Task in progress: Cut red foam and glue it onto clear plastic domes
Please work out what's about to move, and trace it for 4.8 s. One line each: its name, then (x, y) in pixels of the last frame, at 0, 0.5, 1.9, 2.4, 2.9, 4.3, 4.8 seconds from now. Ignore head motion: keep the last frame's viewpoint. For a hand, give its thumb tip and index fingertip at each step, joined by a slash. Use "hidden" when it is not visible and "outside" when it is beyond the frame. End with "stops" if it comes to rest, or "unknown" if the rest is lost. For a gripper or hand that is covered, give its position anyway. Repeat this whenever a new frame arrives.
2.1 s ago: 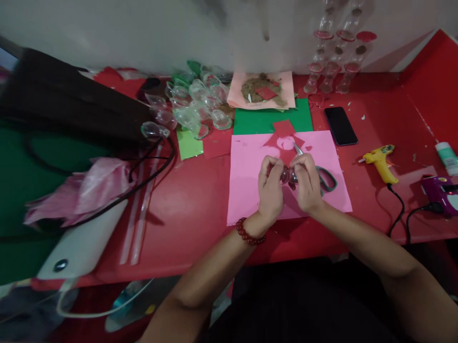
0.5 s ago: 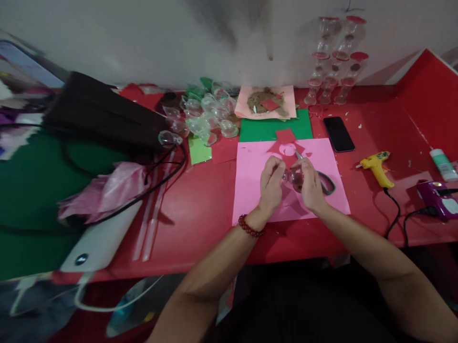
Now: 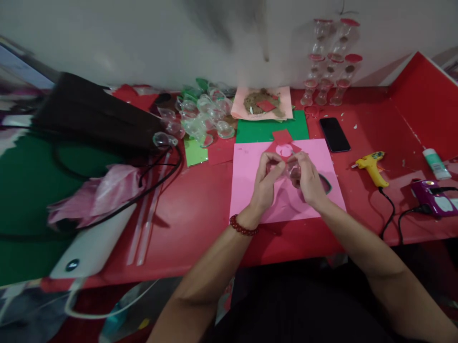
clear plastic hourglass with red foam ends: (293, 171) (275, 163) hidden hidden (365, 42) stops
left hand: (284, 165)/(281, 165) (266, 151)/(276, 154) (268, 159)/(272, 149) (266, 158)/(271, 150) (268, 159)/(274, 149) (266, 161)/(269, 156) (254, 155)/(259, 146)
right hand: (299, 151)/(290, 164) (292, 159)/(289, 154) unknown

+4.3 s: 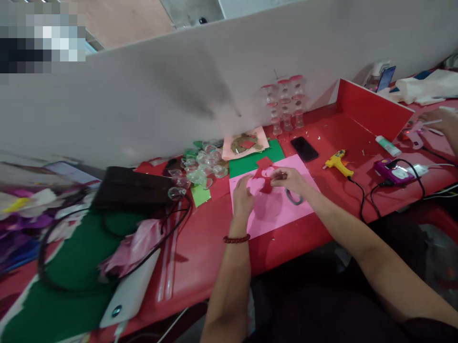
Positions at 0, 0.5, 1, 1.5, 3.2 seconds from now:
grey-handled scissors: (291, 191) (291, 191) (291, 191) (290, 187) (319, 161)
red foam scrap with round cutouts: (265, 178) (265, 178) (265, 178) (265, 178) (252, 192)
left hand: (253, 184)/(255, 179) (243, 182)/(246, 174) (249, 180)/(250, 173) (251, 179)/(252, 178) (239, 214)/(234, 209)
right hand: (270, 183)/(272, 178) (296, 158)/(294, 161) (289, 171)/(288, 174) (291, 186)/(293, 178) (314, 165)/(319, 151)

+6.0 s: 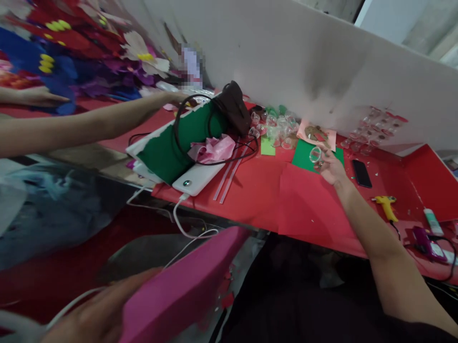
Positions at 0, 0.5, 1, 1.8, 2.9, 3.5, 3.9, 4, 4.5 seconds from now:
clear plastic dome: (316, 155) (347, 164) (361, 178) (332, 175) (330, 178) (327, 176) (324, 173) stops
right hand: (319, 154)/(319, 147) (353, 163)/(352, 156) (367, 177)/(367, 168) (331, 177)/(333, 171) (336, 177)/(335, 181) (336, 178)/(331, 178) (331, 178)/(328, 177) stops

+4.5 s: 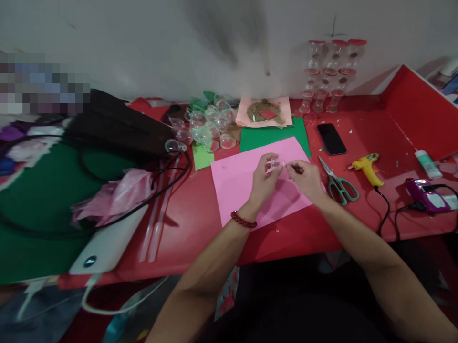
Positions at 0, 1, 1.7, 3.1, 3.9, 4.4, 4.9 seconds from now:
clear plastic dome: (273, 166) (266, 159) (273, 171) (274, 166) (264, 171) (271, 160) (276, 166)
yellow hot glue gun: (366, 167) (366, 167) (366, 167) (366, 167) (365, 126) (310, 162) (306, 170)
left hand: (282, 166)/(277, 158) (262, 154)/(262, 148) (276, 162)/(272, 161) (269, 155)/(274, 153) (265, 150)/(269, 166) (268, 154)/(271, 151) (271, 158)/(275, 159)
right hand: (288, 168)/(284, 170) (253, 258)/(249, 265) (316, 188)/(308, 182) (344, 167)/(346, 161) (349, 148)/(354, 137) (300, 170)/(299, 173) (299, 176)/(300, 184)

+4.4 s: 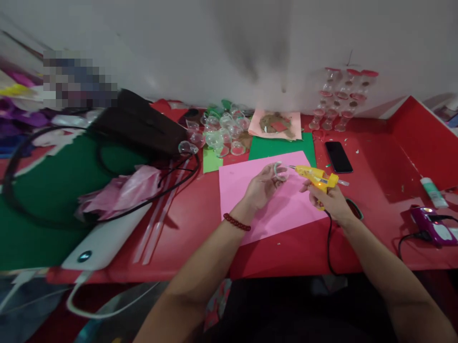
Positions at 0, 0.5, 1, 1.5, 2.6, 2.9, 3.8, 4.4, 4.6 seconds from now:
left hand: (277, 167)/(280, 165) (279, 170)/(283, 172) (284, 171)/(285, 172) (283, 171)/(285, 171) (284, 180)/(283, 172) (283, 178)/(284, 172) (283, 174)/(285, 171) stops
right hand: (308, 186)/(305, 189) (307, 193)/(305, 200) (304, 193)/(307, 202) stops

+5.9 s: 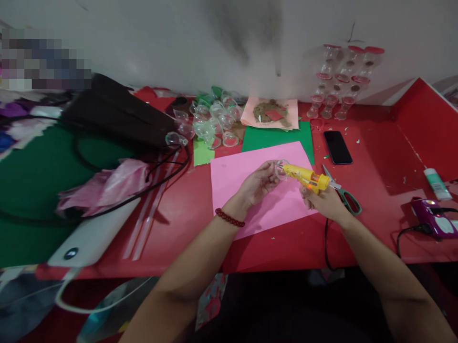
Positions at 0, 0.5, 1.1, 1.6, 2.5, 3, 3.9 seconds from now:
clear plastic dome: (281, 169) (280, 172) (281, 171) (280, 171) (279, 172) (279, 175) (275, 160)
left hand: (276, 166)/(279, 163) (276, 164)/(282, 165) (276, 169)/(283, 164) (274, 163)/(281, 164) (273, 161)/(281, 165) (275, 160)/(281, 167) (269, 160)/(269, 153)

